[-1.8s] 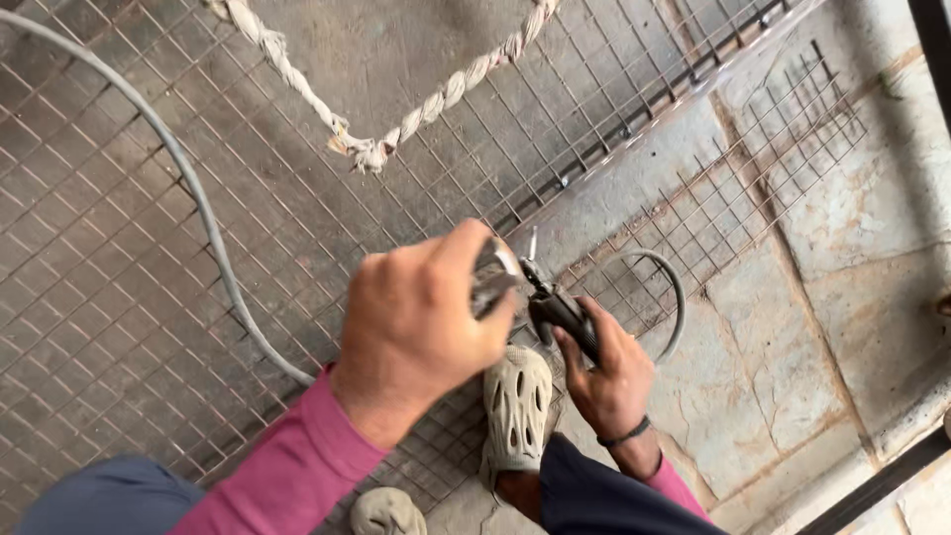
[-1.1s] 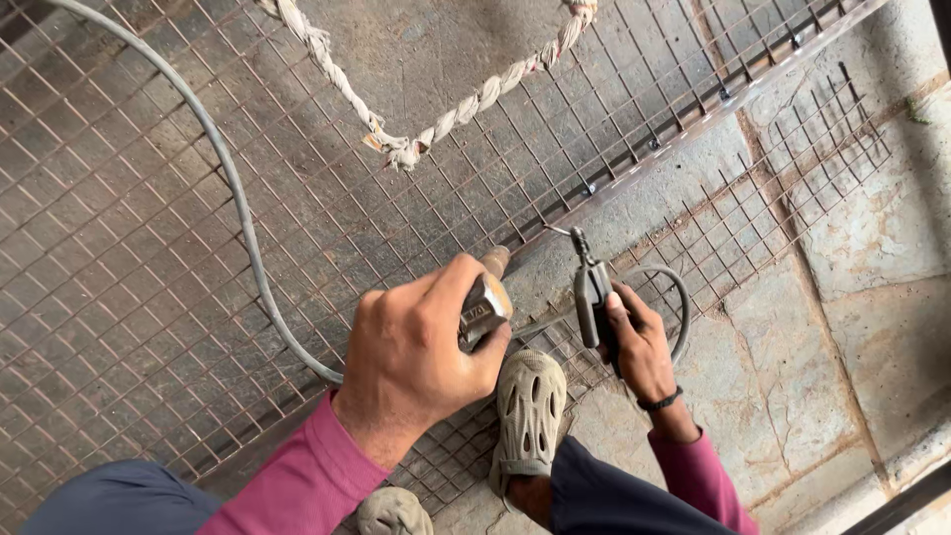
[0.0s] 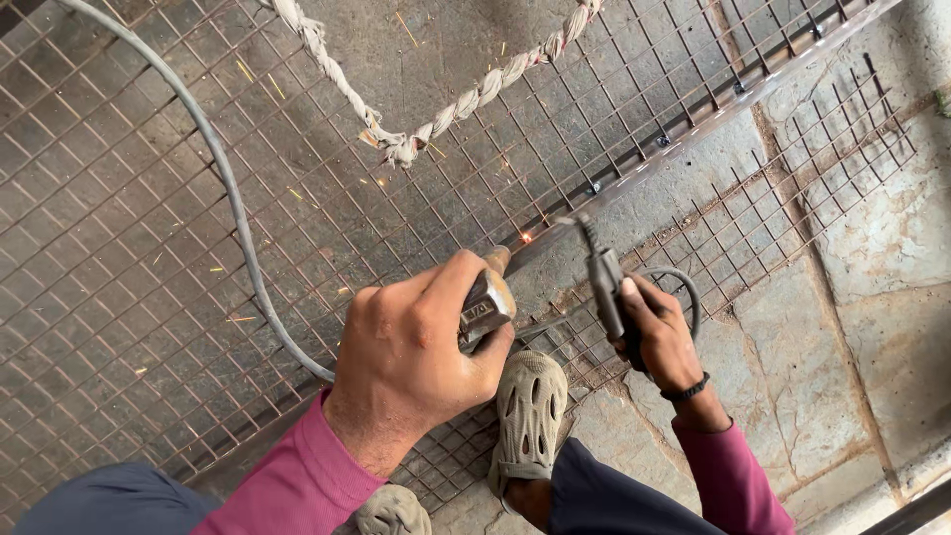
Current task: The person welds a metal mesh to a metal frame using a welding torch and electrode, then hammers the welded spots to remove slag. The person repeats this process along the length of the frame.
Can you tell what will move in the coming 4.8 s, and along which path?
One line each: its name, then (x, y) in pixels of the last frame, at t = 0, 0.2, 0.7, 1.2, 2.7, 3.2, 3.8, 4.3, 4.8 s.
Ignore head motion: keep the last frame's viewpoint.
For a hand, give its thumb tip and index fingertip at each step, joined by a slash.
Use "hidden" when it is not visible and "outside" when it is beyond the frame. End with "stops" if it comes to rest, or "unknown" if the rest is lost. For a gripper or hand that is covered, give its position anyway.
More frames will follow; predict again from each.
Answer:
hammer with wooden handle: (487, 299) (494, 296) (501, 295) (505, 294) (508, 291) (516, 288) (515, 285) (517, 290) (509, 281)
black welding electrode holder with grey cable: (612, 293) (596, 295) (593, 295) (595, 299) (597, 296) (588, 301) (589, 300) (587, 305) (622, 299)
left hand: (512, 315)/(487, 300) (515, 314)/(495, 290) (522, 313)/(504, 278) (525, 312)/(509, 268) (527, 309)/(512, 258) (534, 305)/(520, 259) (531, 309)/(508, 268) (539, 297)/(514, 249) (527, 295)/(503, 265)
right hand: (623, 283)/(601, 285) (613, 293)/(601, 280) (609, 289)/(593, 281) (613, 288)/(591, 284) (615, 290)/(594, 280) (605, 293)/(590, 283) (607, 295)/(590, 283) (606, 294)/(590, 283) (597, 339)/(628, 283)

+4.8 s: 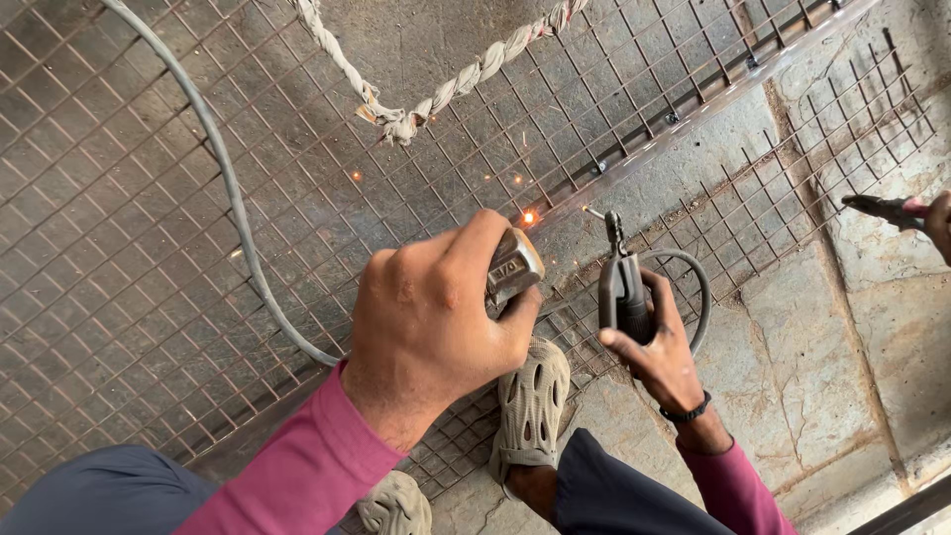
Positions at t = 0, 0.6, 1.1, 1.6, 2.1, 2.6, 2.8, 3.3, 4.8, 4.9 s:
hammer with wooden handle: (511, 267) (543, 223) (497, 212) (368, 275) (410, 302) (425, 316) (442, 317) (460, 311) (460, 300) (459, 302)
black welding electrode holder with grey cable: (626, 290) (636, 299) (631, 298) (630, 306) (609, 313) (601, 323) (588, 329) (521, 324) (528, 309) (524, 316)
left hand: (529, 283)/(505, 252) (553, 232)/(523, 216) (515, 211)/(489, 211) (400, 284)/(372, 283) (418, 312)/(391, 305) (433, 328)/(403, 313) (456, 323)/(420, 314) (472, 333)/(428, 313) (472, 328)/(433, 291) (472, 329)/(430, 295)
right hand: (600, 330)/(632, 274) (597, 336)/(644, 278) (593, 338)/(643, 281) (594, 343)/(639, 286) (573, 358)/(619, 296) (565, 365)/(612, 300) (557, 371)/(605, 301) (501, 365)/(525, 286) (511, 342)/(530, 284) (503, 354)/(526, 285)

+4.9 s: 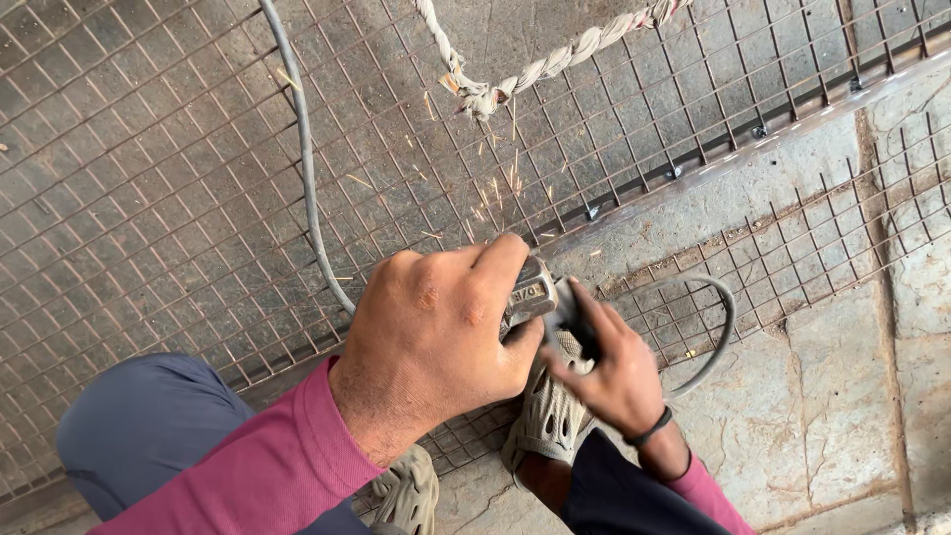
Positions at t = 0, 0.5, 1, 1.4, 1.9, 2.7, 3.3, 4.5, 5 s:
black welding electrode holder with grey cable: (569, 312) (573, 306) (569, 308) (587, 290) (586, 279) (581, 277) (583, 277) (586, 269) (588, 279)
left hand: (538, 322)/(503, 280) (540, 323)/(501, 286) (530, 318)/(505, 260) (533, 319)/(511, 247) (537, 317)/(499, 288) (534, 318)/(497, 281) (541, 316)/(504, 275) (540, 315)/(508, 252) (544, 313)/(505, 285)
right hand: (543, 347)/(576, 280) (553, 341)/(579, 279) (552, 342)/(575, 279) (569, 322)/(593, 264) (577, 310)/(582, 248) (574, 310)/(583, 247) (571, 310)/(577, 247) (581, 303)/(589, 239) (580, 311)/(589, 250)

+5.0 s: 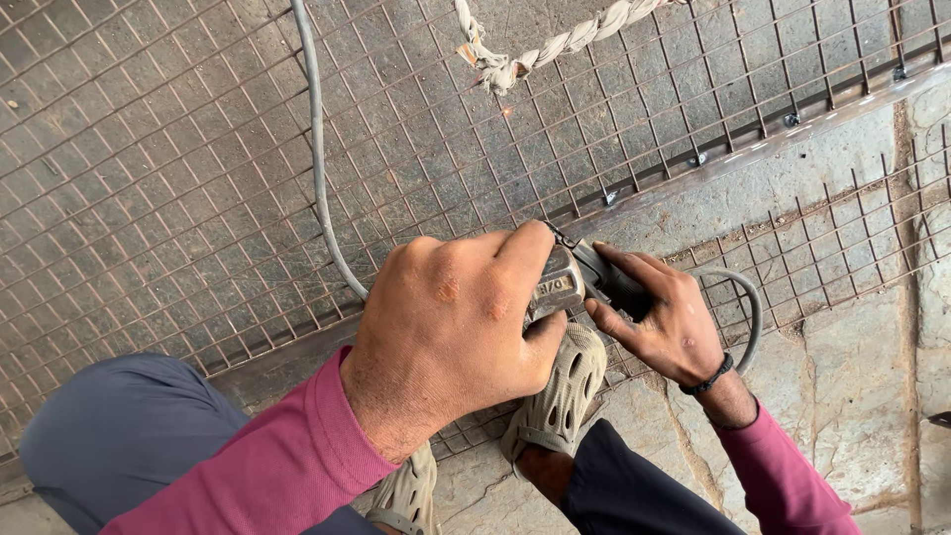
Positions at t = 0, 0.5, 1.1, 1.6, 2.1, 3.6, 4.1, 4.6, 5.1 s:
hammer with wooden handle: (556, 284) (417, 256) (432, 235) (415, 260) (402, 293) (459, 311) (581, 282) (638, 287) (642, 312)
black welding electrode holder with grey cable: (600, 276) (604, 262) (664, 296) (637, 297) (612, 301) (808, 284) (734, 304) stops
left hand: (559, 313)/(521, 283) (444, 293)/(433, 249) (466, 247)/(437, 237) (430, 284)/(398, 273) (418, 312)/(389, 283) (465, 266)/(457, 293) (538, 266)/(556, 269) (494, 288)/(470, 198) (493, 281)/(470, 196)
right hand: (590, 310)/(603, 247) (572, 309)/(593, 235) (636, 338)/(688, 261) (621, 337)/(666, 260) (603, 341)/(639, 261) (752, 329)/(842, 291) (603, 345)/(639, 292) (638, 348)/(630, 345) (621, 344)/(621, 338)

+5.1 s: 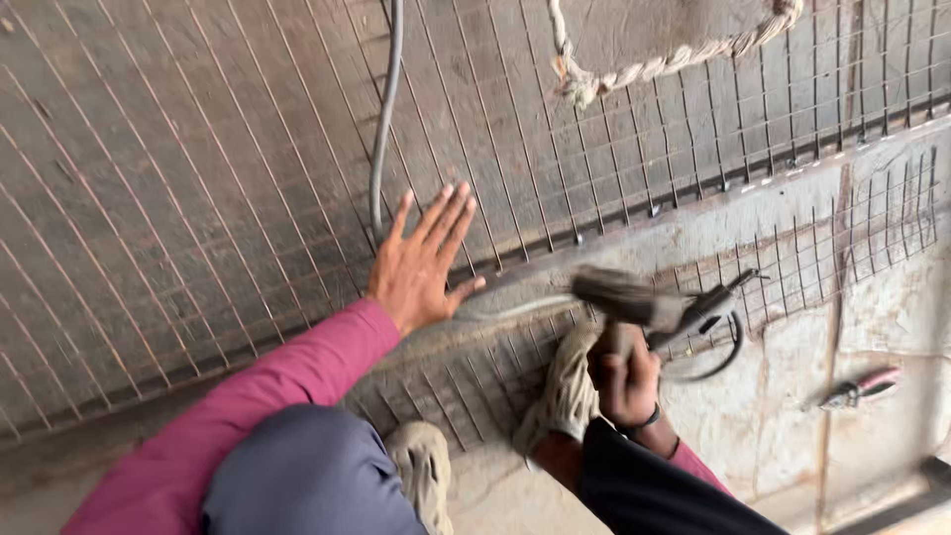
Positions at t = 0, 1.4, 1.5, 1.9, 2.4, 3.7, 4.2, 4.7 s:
hammer with wooden handle: (624, 327) (634, 305) (590, 284) (629, 267) (618, 306) (556, 318) (697, 297) (545, 314)
left hand: (485, 292)/(472, 209) (484, 281)/(475, 204) (485, 279)/(476, 202) (484, 278)/(475, 200) (481, 282)/(471, 208) (470, 273)/(457, 194) (401, 348)/(350, 270) (408, 249)/(359, 195)
right hand: (610, 353)/(600, 349) (626, 337)/(618, 337) (601, 333)/(603, 334) (634, 317)/(629, 333) (607, 341)/(604, 345) (576, 348)/(578, 354) (714, 360)/(724, 362) (537, 347)/(541, 343)

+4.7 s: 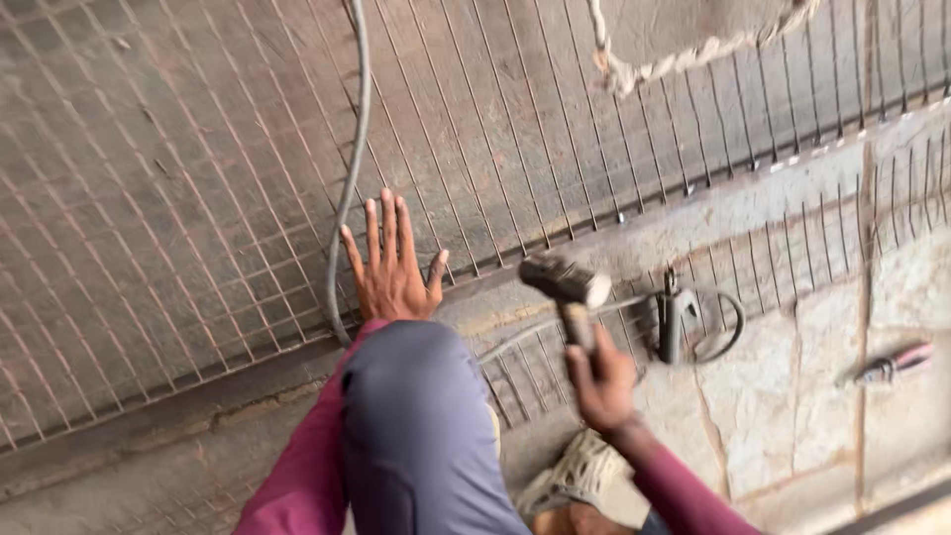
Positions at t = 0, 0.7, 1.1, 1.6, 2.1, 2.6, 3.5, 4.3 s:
hammer with wooden handle: (575, 312) (521, 294) (524, 306) (504, 300) (522, 331) (520, 349) (567, 284) (627, 287)
black welding electrode holder with grey cable: (675, 317) (675, 317) (675, 317) (675, 317) (675, 317) (674, 321) (675, 302) (629, 302)
left hand: (443, 251)/(398, 200) (424, 246)/(397, 197) (420, 234)/(394, 184) (416, 237)/(395, 188) (439, 237)/(397, 179) (540, 353)/(496, 323) (588, 292)/(550, 269) (631, 293)/(614, 280)
right hand: (568, 344)/(571, 340) (520, 342)/(524, 355) (523, 337)/(520, 348) (506, 345)/(517, 352) (519, 375)/(526, 376) (642, 327)/(671, 335) (662, 320)/(689, 309) (616, 323)/(639, 288)

